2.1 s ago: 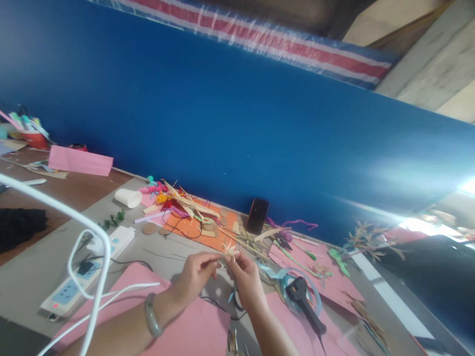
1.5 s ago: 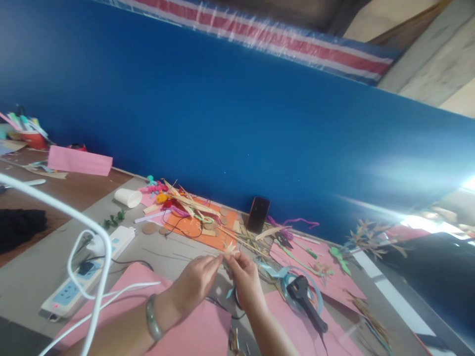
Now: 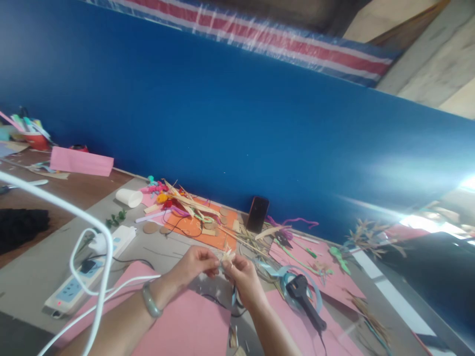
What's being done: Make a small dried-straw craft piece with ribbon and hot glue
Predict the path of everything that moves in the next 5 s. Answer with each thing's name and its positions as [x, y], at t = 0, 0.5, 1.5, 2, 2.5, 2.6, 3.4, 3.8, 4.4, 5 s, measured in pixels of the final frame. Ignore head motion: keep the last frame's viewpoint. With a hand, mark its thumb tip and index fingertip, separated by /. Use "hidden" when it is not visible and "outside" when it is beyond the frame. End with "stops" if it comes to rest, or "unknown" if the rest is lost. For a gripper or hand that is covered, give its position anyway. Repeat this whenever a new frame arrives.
small dried-straw flower: [227, 256] [225, 259] [224, 257] [224, 255] [225, 253] [225, 253] [223, 258] [220, 257] stops

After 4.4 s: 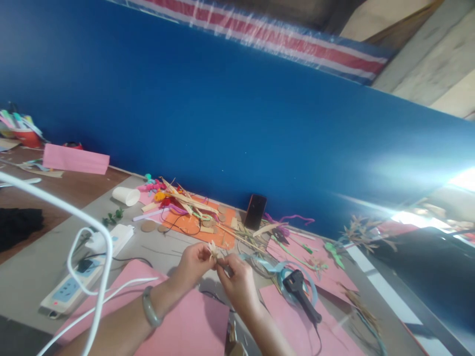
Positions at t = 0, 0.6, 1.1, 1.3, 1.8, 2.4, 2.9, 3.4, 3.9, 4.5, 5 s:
left hand: [220, 257]/[213, 259] [220, 258]/[212, 260] [223, 265]/[222, 268] [223, 266]/[221, 269] [222, 260]/[215, 263] [223, 262]/[221, 269] [223, 263]/[221, 266] [223, 265]/[220, 267] [224, 261]/[218, 264] [225, 268]/[228, 273] [223, 263]/[217, 267]
right hand: [220, 264]/[218, 268] [220, 262]/[217, 266] [220, 265]/[221, 272] [221, 267]/[221, 273] [218, 262]/[218, 269] [220, 263]/[222, 269] [223, 264]/[223, 275] [224, 271]/[227, 274] [220, 266]/[217, 270] [224, 270]/[226, 276] [220, 267]/[223, 275]

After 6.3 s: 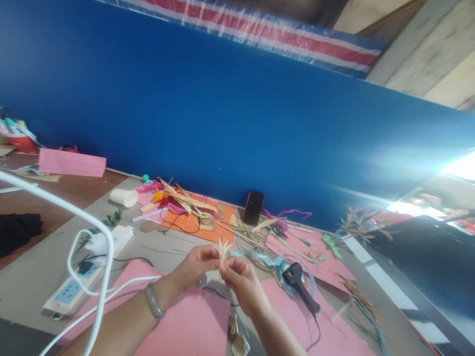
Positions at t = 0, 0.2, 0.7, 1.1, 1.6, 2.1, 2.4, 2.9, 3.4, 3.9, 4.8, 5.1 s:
left hand: [223, 265]/[221, 266] [223, 265]/[224, 273] [224, 260]/[221, 266] [223, 259]/[217, 263] [222, 260]/[218, 265] [219, 259]/[216, 264] [221, 261]/[218, 266] [219, 260]/[216, 264] [217, 258]/[213, 261] [221, 258]/[217, 260] [222, 258]/[214, 262] [222, 255]/[212, 261]
right hand: [221, 264]/[225, 272] [223, 266]/[227, 273] [220, 264]/[224, 275] [219, 266]/[222, 275] [221, 266]/[225, 273] [220, 279]/[224, 274] [229, 258]/[222, 267] [225, 268]/[223, 274] [220, 265]/[218, 270] [219, 263]/[219, 271] [218, 265]/[215, 268] [216, 263]/[214, 268]

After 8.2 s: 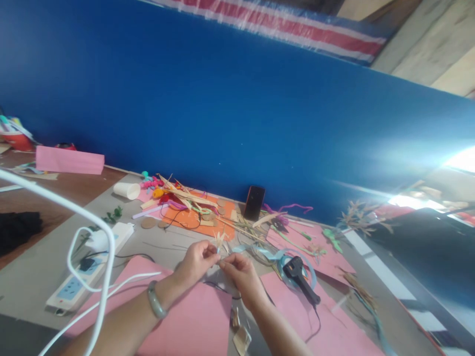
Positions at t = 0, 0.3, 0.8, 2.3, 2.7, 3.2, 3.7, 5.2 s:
small dried-straw flower: [220, 244] [216, 242] [214, 242] [214, 242] [211, 240] [211, 239] [210, 240] [213, 243]
black hot glue gun: [298, 275] [298, 275] [298, 275] [298, 275] [298, 275] [298, 275] [292, 276] [245, 277]
right hand: [220, 260]/[224, 267] [218, 258]/[223, 265] [221, 258]/[223, 264] [221, 260]/[234, 253] [245, 262]/[250, 254] [301, 284]/[300, 273] [284, 282]/[285, 275] [241, 286]/[247, 306]

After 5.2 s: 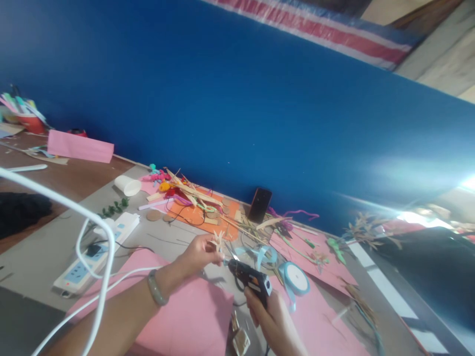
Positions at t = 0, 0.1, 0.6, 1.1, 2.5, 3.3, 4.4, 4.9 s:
black hot glue gun: [251, 279] [251, 279] [250, 280] [250, 281] [251, 282] [251, 282] [253, 287] [302, 277]
right hand: [245, 287]/[248, 307] [244, 287]/[246, 302] [244, 288]/[245, 299] [245, 290]/[245, 299] [245, 290]/[246, 300] [245, 289]/[245, 299] [249, 295]/[251, 306] [303, 285]/[307, 277]

